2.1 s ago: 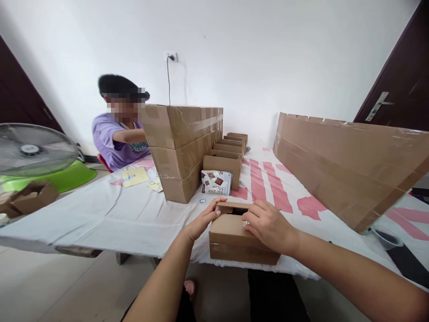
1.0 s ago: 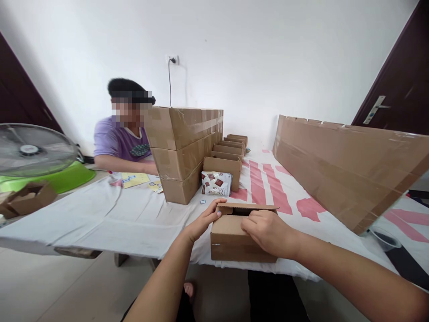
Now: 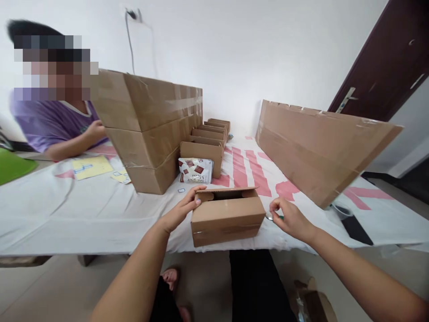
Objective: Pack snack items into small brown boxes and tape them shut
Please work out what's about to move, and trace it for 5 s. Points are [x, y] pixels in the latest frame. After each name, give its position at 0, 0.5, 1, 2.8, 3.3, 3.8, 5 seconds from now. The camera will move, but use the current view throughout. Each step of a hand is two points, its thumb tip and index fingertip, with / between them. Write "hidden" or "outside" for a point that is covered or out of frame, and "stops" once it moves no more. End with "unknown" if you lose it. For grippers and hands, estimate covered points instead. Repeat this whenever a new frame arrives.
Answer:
small brown cardboard box: [227, 217] [232, 217] [232, 216] [234, 215] [235, 215] [242, 216] [253, 224]
left hand: [201, 199]/[206, 188] [202, 198]/[205, 187] [201, 198]/[205, 188] [202, 198]/[205, 187] [201, 198]/[205, 187] [206, 201]/[202, 204] [228, 241]/[228, 236]
right hand: [276, 212]/[273, 211] [290, 246]/[285, 240] [286, 238]/[284, 233] [319, 281]/[311, 279] unknown

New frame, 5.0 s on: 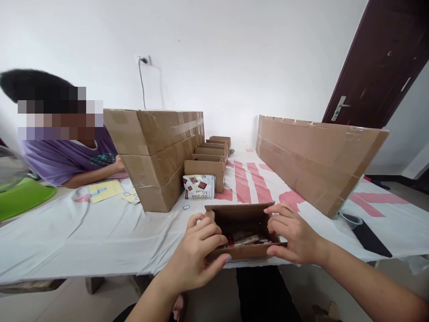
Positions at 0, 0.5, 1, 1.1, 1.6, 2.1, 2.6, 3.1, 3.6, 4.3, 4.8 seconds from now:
small brown cardboard box: [243, 233] [245, 234] [247, 237] [246, 237] [245, 230] [202, 201] [202, 185] stops
red snack packet: [245, 240] [245, 240] [246, 250] [246, 247] [236, 207] [241, 179] [224, 216] [198, 198] [206, 201] [197, 215] [198, 214]
left hand: [228, 254]/[228, 249] [228, 252]/[226, 252] [243, 266]/[239, 269] [243, 263]/[238, 267] [220, 230]/[223, 231] [182, 207]/[176, 193] [220, 222]/[218, 210] [187, 201]/[187, 197] [200, 208]/[197, 200] [183, 216]/[179, 208] [184, 215]/[181, 206]
right hand: [269, 253]/[274, 240] [268, 218]/[271, 223] [242, 254]/[254, 245] [250, 253]/[257, 247] [251, 192]/[251, 196] [264, 175]/[259, 177] [234, 202]/[231, 205] [221, 199]/[221, 193] [224, 202]/[225, 199] [216, 232]/[216, 219] [217, 230]/[217, 221]

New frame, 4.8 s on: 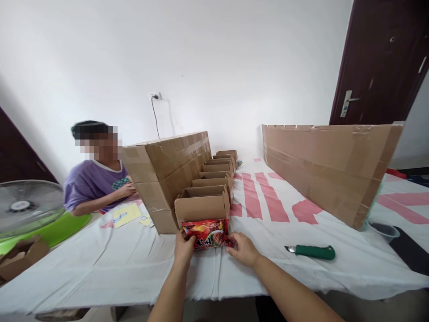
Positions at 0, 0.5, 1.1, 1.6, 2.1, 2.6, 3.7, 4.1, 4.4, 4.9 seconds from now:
red snack packet: [207, 234] [207, 234] [210, 230] [208, 229] [207, 230] [208, 230] [206, 227] [205, 225] stops

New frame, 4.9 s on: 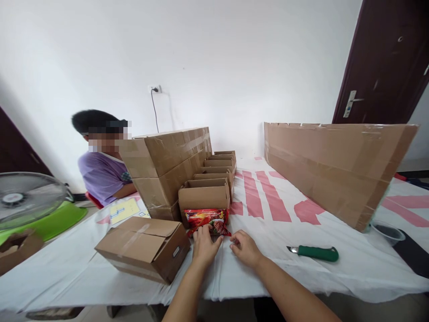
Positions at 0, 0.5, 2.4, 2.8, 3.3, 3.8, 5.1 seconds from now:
small taped brown cardboard box: [143, 249] [143, 249] [165, 251] [230, 257] [238, 260] [238, 261] [239, 263]
green utility knife: [315, 253] [315, 253] [315, 253] [315, 253] [308, 253] [258, 211] [229, 244]
left hand: [218, 236]/[212, 229] [219, 231]/[213, 225] [188, 241]/[192, 235] [188, 235]/[191, 231] [201, 244]/[210, 230] [199, 242]/[210, 229] [202, 245]/[210, 231]
right hand: [233, 247]/[230, 243] [234, 247]/[231, 243] [201, 271]/[210, 223] [259, 284]/[257, 230] [301, 257]/[292, 250] [260, 216]/[250, 207] [240, 240]/[233, 244]

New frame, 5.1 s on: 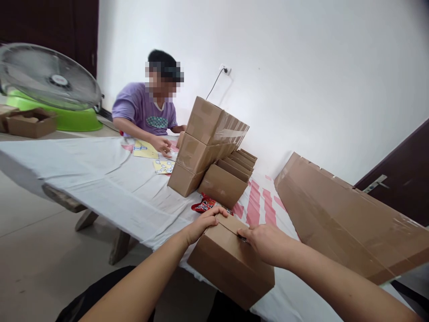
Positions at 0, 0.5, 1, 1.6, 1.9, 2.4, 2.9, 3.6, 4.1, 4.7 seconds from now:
green utility knife: [245, 238] [246, 239] [266, 263] [286, 287] [297, 296] stops

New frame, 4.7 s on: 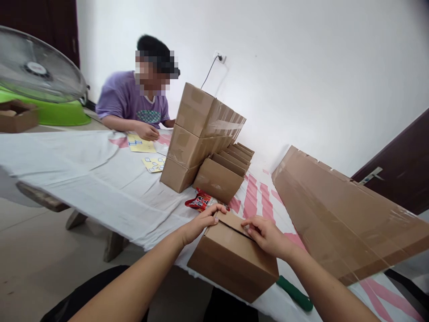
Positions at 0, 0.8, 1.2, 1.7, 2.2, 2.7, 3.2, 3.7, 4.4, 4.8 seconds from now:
right hand: [249, 229]/[243, 229] [256, 231]/[252, 237] [253, 233]/[248, 237] [251, 229]/[245, 236] [252, 232]/[244, 232] [258, 230]/[253, 236] [247, 231]/[244, 236] [259, 232]/[256, 238] [287, 313]/[291, 316] [296, 305]/[290, 299]

